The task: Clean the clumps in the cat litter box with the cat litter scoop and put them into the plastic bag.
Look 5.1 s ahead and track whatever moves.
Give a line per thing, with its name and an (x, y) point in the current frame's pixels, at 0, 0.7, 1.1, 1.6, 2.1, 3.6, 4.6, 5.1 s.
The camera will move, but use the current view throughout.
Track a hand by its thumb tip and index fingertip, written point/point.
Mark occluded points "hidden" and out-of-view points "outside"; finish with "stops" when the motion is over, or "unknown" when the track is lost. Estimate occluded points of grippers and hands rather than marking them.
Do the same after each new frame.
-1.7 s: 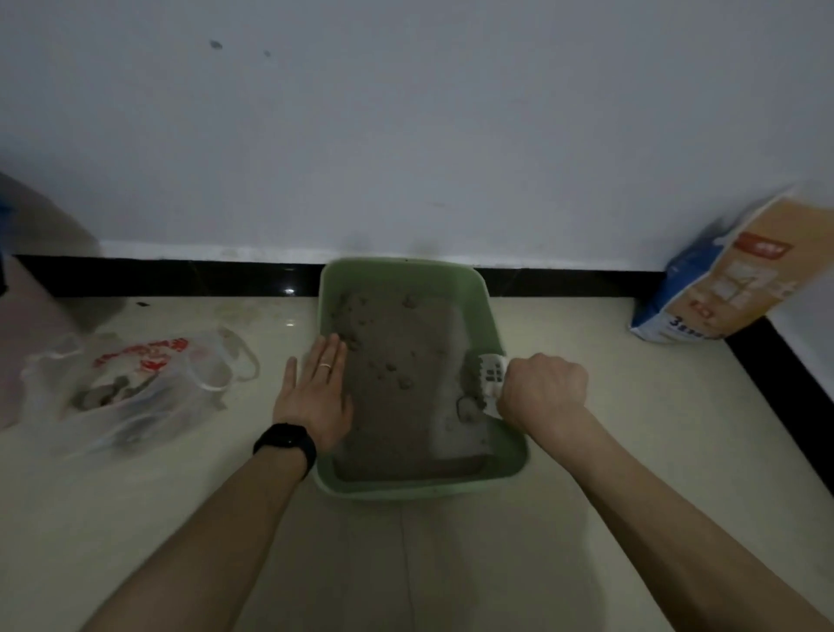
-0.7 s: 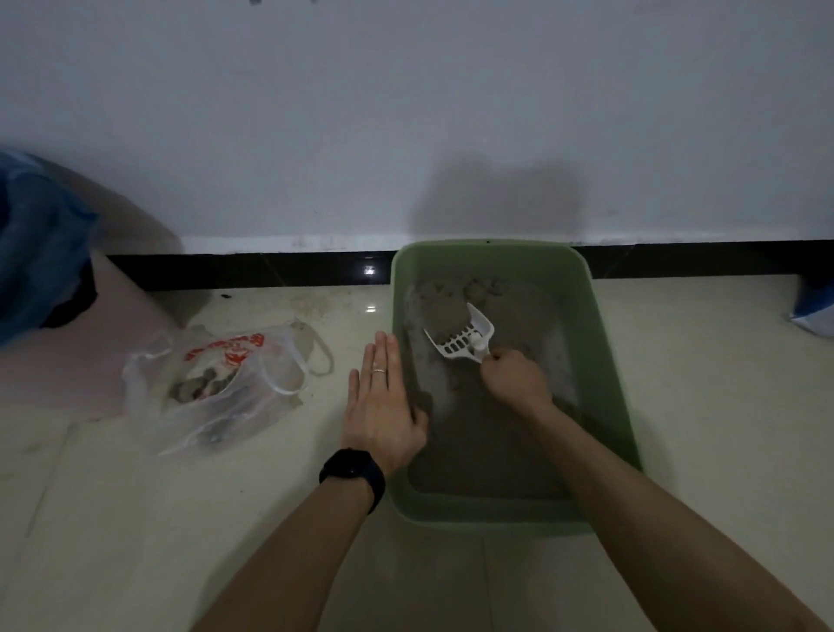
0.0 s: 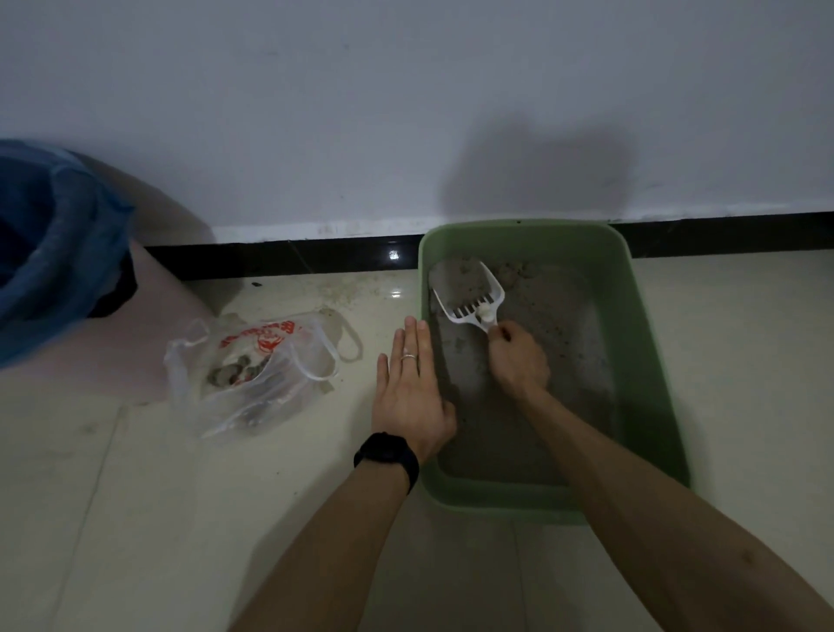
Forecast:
white slotted litter scoop: (477, 309) (499, 313) (503, 308) (474, 279) (277, 302) (525, 341) (468, 325) (482, 326)
left hand: (442, 395)/(415, 320) (448, 389)/(412, 317) (437, 392)/(414, 320) (335, 345)/(315, 290) (188, 378)/(177, 338) (407, 356)/(395, 305) (424, 375)/(414, 322) (424, 374)/(414, 321)
right hand: (496, 326)/(487, 329) (524, 346)/(514, 363) (529, 350)/(515, 367) (507, 326)/(493, 349) (322, 331)/(316, 357) (562, 346)/(577, 377) (471, 349)/(473, 356) (496, 349)/(484, 362)

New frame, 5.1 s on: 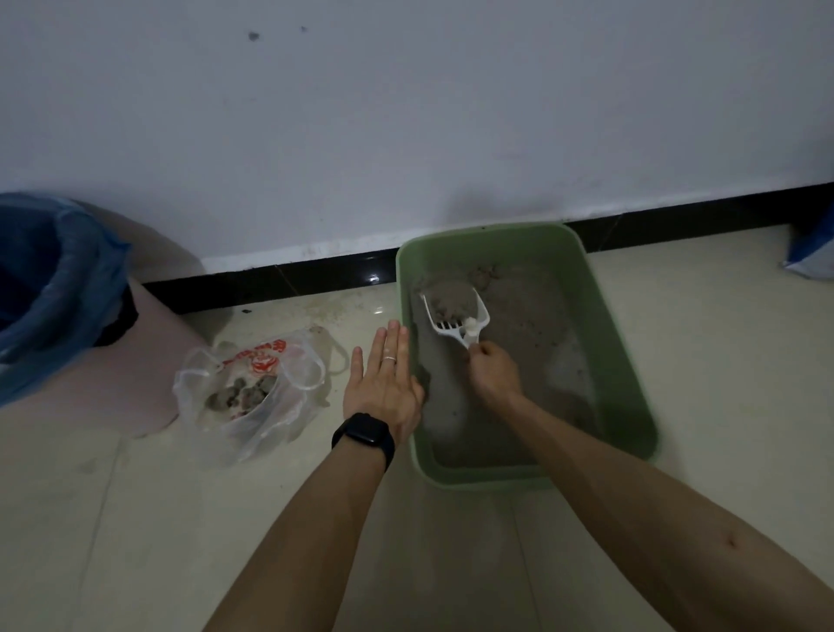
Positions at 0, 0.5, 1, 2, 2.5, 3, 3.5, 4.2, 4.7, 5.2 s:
white slotted litter scoop: (460, 324) (482, 309) (466, 301) (255, 372) (261, 356) (483, 303) (469, 359) (482, 339) (439, 299) (272, 343)
left hand: (411, 370)/(398, 324) (410, 369)/(396, 322) (412, 372)/(396, 325) (229, 447)/(201, 403) (231, 446)/(194, 396) (391, 349)/(372, 308) (415, 367)/(398, 319) (415, 370)/(397, 317) (298, 352)/(280, 309) (229, 427)/(199, 390)
right hand: (475, 344)/(465, 358) (506, 343)/(497, 360) (493, 336)/(481, 354) (297, 385)/(303, 382) (302, 368)/(307, 364) (508, 311)/(518, 344) (498, 375)/(509, 395) (512, 368)/(508, 383) (479, 331)/(467, 341) (313, 361)/(314, 380)

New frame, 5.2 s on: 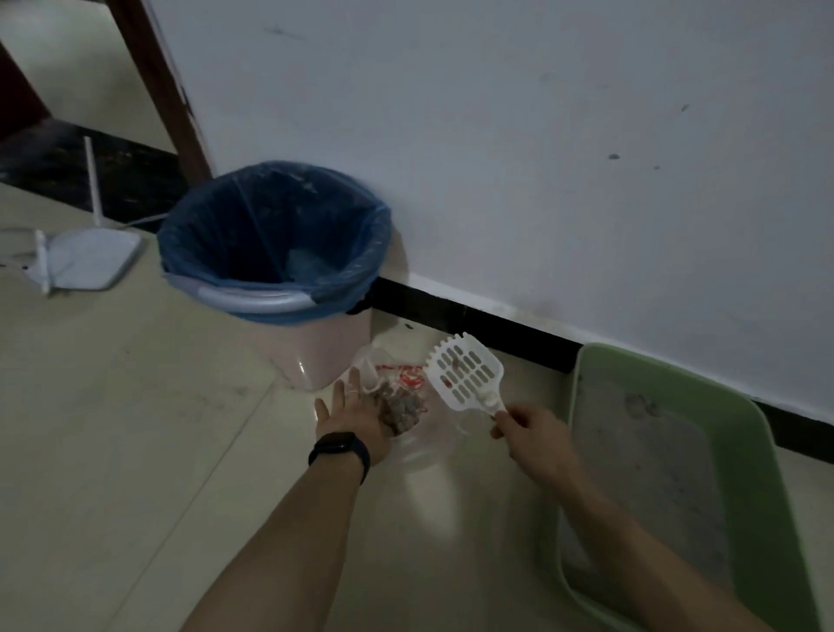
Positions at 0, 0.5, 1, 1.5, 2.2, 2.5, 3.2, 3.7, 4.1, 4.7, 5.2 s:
white slotted litter scoop: (470, 378) (460, 377) (710, 455) (669, 461) (662, 444) (674, 438) (687, 450) (675, 423) (525, 371) (443, 395) (480, 384)
left hand: (384, 425)/(371, 379) (394, 430)/(372, 373) (582, 436)/(566, 383) (587, 469)/(589, 402) (575, 478)/(597, 406) (579, 484)/(598, 406) (583, 480)/(585, 415) (556, 440)/(555, 388) (405, 404)/(401, 372) (362, 444)/(358, 385) (408, 429)/(389, 367)
right hand: (501, 412)/(492, 429) (493, 407)/(491, 403) (734, 489)/(717, 512) (682, 493)/(673, 506) (669, 476)/(650, 478) (681, 472)/(663, 480) (698, 500)/(682, 505) (701, 475)/(681, 485) (551, 415)/(538, 428) (484, 429)/(476, 412) (515, 415)/(508, 413)

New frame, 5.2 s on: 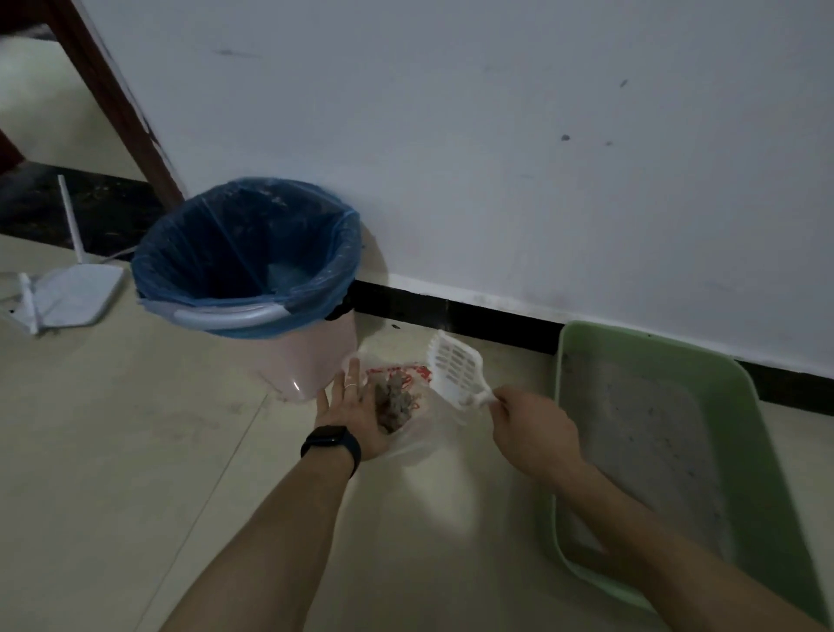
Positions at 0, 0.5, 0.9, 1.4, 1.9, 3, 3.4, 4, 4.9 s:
white slotted litter scoop: (460, 374) (696, 418) (649, 423) (605, 378) (652, 422) (598, 438) (588, 399) (592, 393) (631, 408)
left hand: (397, 427)/(373, 369) (576, 432)/(561, 383) (564, 450)/(568, 391) (559, 448)/(555, 388) (561, 448)/(558, 388) stops
right hand: (496, 400)/(491, 399) (723, 444)/(714, 470) (678, 456)/(671, 457) (636, 396)/(633, 395) (693, 444)/(685, 449) (609, 462)/(598, 482) (588, 416)/(576, 432) (583, 414)/(572, 417) (643, 449)/(634, 465)

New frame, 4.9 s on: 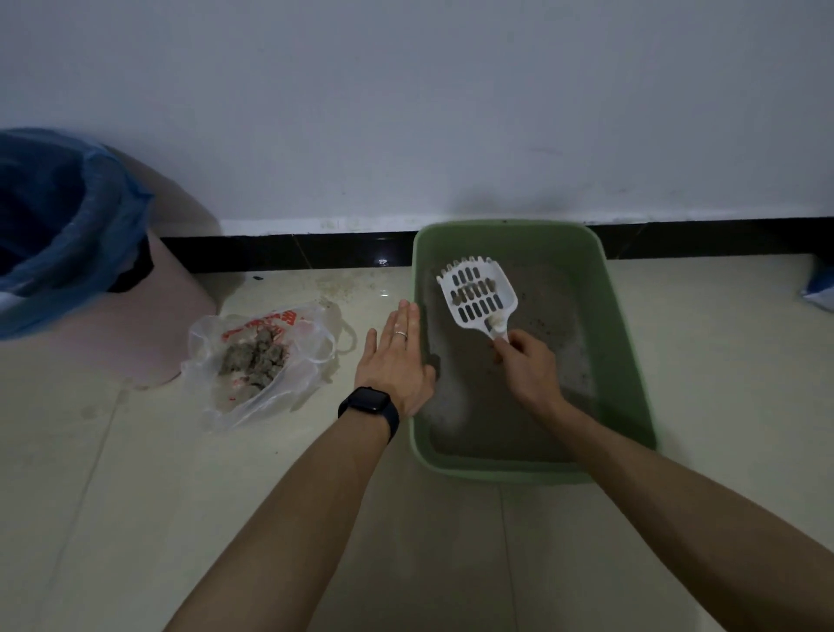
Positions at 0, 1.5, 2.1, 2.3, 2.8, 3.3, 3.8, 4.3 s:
white slotted litter scoop: (482, 301) (255, 337) (344, 262) (471, 269) (509, 342) (482, 317) (462, 314) (454, 300)
left hand: (426, 360)/(407, 301) (234, 389)/(201, 348) (259, 341)/(246, 296) (285, 336)/(272, 328) (424, 342)/(410, 289) (420, 345)/(408, 287) stops
right hand: (497, 337)/(494, 355) (294, 352)/(289, 342) (372, 284)/(380, 312) (490, 298)/(491, 323) (530, 362)/(532, 384) (494, 340)/(485, 358) (472, 337)/(464, 350) (451, 329)/(440, 331)

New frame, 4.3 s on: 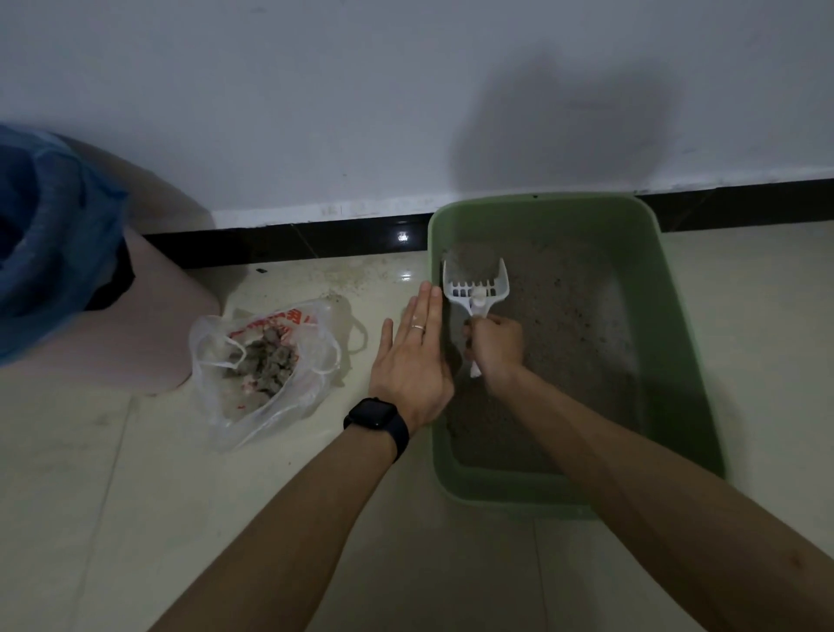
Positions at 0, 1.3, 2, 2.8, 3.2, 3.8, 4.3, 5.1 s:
white slotted litter scoop: (477, 292) (543, 292) (381, 271) (249, 350) (298, 295) (640, 377) (685, 457) (600, 401)
left hand: (438, 353)/(429, 284) (437, 354)/(424, 297) (266, 339)/(250, 295) (215, 401)/(197, 360) (242, 372)/(208, 315) (454, 376)/(434, 318) (446, 388)/(430, 324) (441, 383)/(427, 323)
right hand: (473, 326)/(461, 329) (560, 337)/(547, 360) (423, 317)/(421, 347) (284, 367)/(287, 358) (336, 329)/(344, 337) (694, 385)/(704, 384) (725, 446)/(748, 467) (642, 382)/(673, 393)

